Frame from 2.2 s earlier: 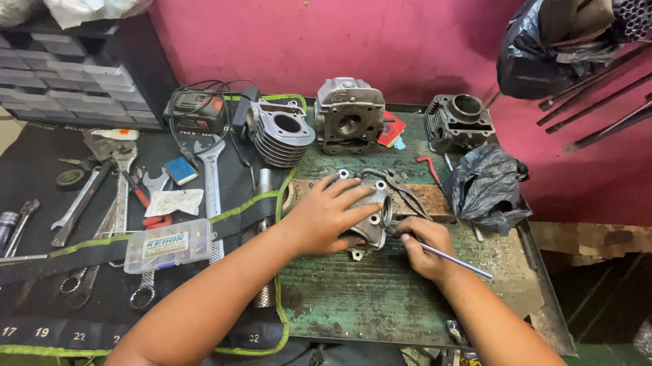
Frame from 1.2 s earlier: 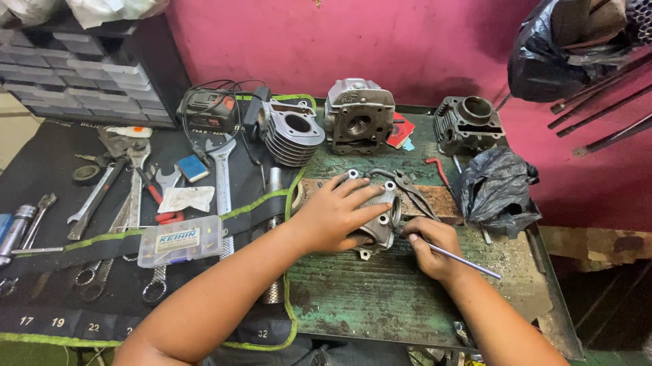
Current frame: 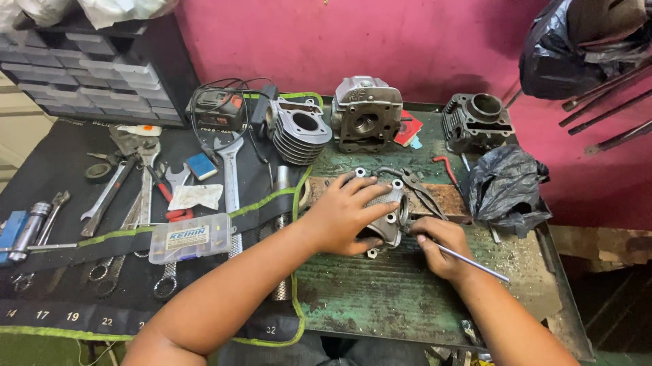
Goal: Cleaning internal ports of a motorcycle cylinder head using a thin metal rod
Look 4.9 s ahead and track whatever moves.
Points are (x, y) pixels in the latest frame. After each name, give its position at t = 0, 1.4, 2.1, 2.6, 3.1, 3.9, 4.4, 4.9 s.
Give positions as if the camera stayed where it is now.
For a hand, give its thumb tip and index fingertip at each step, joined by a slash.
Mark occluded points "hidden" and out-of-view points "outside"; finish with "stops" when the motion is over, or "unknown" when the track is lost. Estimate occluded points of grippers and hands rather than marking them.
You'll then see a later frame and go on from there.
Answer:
thin metal rod: (461, 258) (464, 251) stops

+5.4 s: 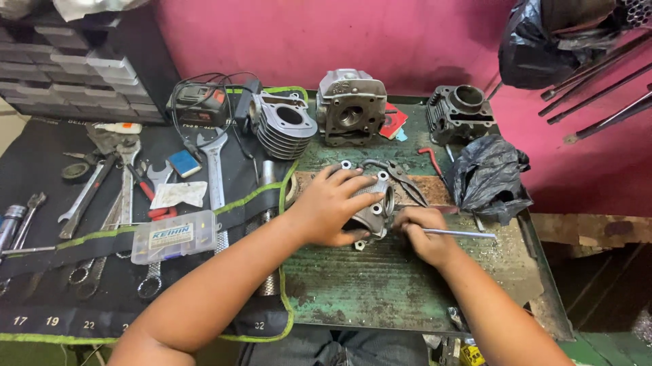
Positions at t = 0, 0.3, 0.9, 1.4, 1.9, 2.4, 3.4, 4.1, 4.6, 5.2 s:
thin metal rod: (444, 232) (446, 232) (447, 234) (445, 236) (445, 236) (444, 232) (444, 231) (448, 232) (448, 237) (446, 246)
left hand: (363, 234)/(379, 198) (363, 233)/(380, 196) (363, 234)/(379, 198) (364, 233)/(379, 198) (363, 233)/(378, 198) (364, 234)/(379, 197) (364, 234)/(379, 196) (363, 234)/(377, 197) (364, 239)/(378, 192) (367, 236)/(365, 173)

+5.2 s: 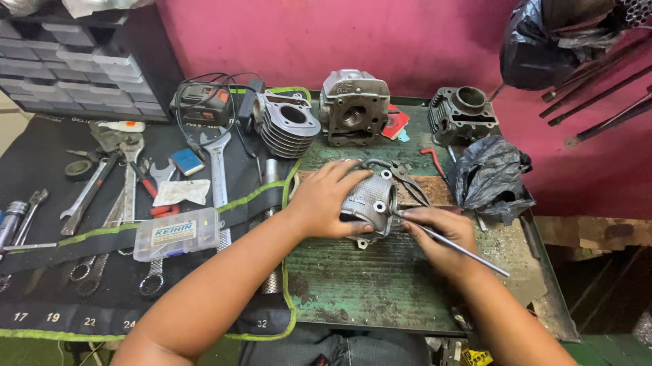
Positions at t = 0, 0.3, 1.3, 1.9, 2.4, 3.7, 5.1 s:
thin metal rod: (450, 244) (460, 221) (442, 213) (442, 213) (446, 215) (434, 218) (443, 209)
left hand: (371, 234)/(369, 171) (369, 234)/(368, 173) (378, 233)/(363, 172) (367, 236)/(370, 173) (378, 229)/(365, 169) (383, 238)/(365, 169) (373, 253)/(380, 180)
right hand: (403, 222)/(402, 218) (404, 208)/(401, 200) (386, 207)/(384, 205) (390, 210)/(387, 210) (394, 208)/(393, 207) (388, 211)/(389, 213) (394, 205)/(398, 207)

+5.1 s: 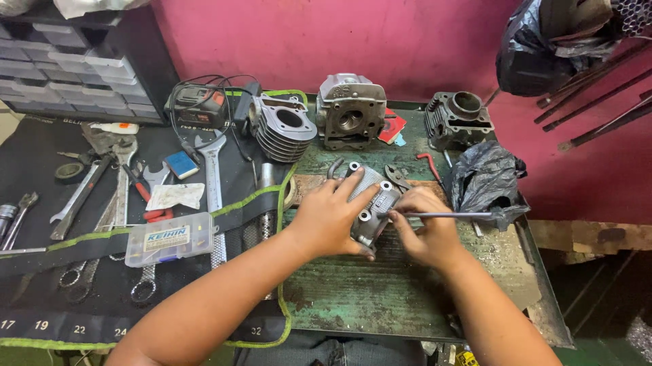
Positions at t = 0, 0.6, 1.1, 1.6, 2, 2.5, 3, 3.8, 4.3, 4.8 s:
left hand: (369, 258)/(377, 185) (370, 258)/(376, 183) (366, 257)/(377, 186) (366, 257)/(377, 186) (364, 258)/(377, 185) (366, 256)/(377, 184) (367, 255)/(377, 184) (369, 239)/(373, 178) (363, 239)/(374, 178) (371, 244)/(371, 177)

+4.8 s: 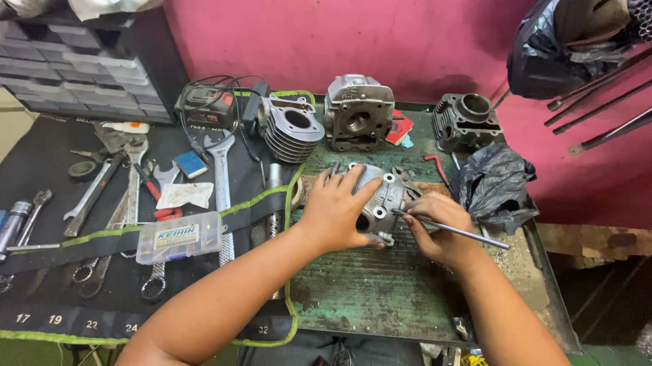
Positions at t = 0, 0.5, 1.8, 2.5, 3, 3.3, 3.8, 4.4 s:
thin metal rod: (451, 230) (452, 231) (445, 237) (444, 236) (431, 240) (431, 246) (421, 253) (412, 248)
left hand: (378, 246)/(379, 179) (376, 241)/(381, 179) (378, 240)/(381, 177) (377, 241)/(379, 178) (365, 254)/(379, 181) (362, 250)/(379, 180) (357, 250)/(378, 179) (356, 249)/(377, 183)
right hand: (404, 215)/(406, 216) (403, 214)/(404, 216) (396, 225)/(397, 225) (397, 226)/(397, 224) (390, 229)/(391, 227) (388, 232)/(389, 230) (382, 232)/(385, 230) (376, 233)/(381, 233)

